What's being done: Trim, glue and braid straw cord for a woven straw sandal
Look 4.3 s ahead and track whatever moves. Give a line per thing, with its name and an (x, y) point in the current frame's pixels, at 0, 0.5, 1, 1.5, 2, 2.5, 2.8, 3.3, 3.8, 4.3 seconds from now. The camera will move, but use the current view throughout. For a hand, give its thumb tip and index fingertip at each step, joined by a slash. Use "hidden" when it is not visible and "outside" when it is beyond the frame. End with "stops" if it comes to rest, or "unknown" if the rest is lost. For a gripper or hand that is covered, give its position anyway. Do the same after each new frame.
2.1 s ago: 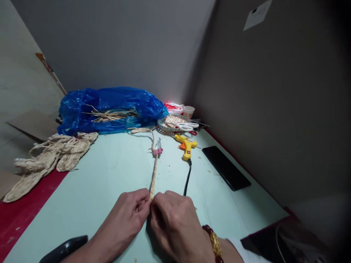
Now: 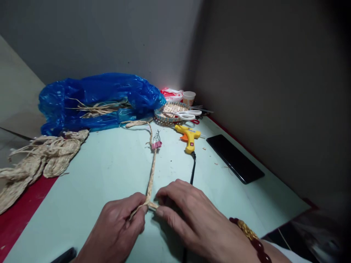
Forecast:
braided straw cord: (152, 169) (151, 167) (156, 162) (154, 158) (148, 153) (150, 151) (148, 150) (146, 145) (116, 127) (121, 137)
pink binder clip: (157, 144) (157, 144) (157, 144) (157, 144) (154, 143) (154, 139) (157, 137) (157, 138) (153, 142) (145, 136)
right hand: (160, 210)/(158, 210) (149, 204)/(143, 211) (162, 202)/(169, 206) (175, 188)/(172, 194) (151, 134)/(162, 139) (146, 135)/(150, 139) (154, 128)/(153, 129) (156, 125)/(155, 125) (149, 138)/(152, 139) (147, 152)/(143, 151)

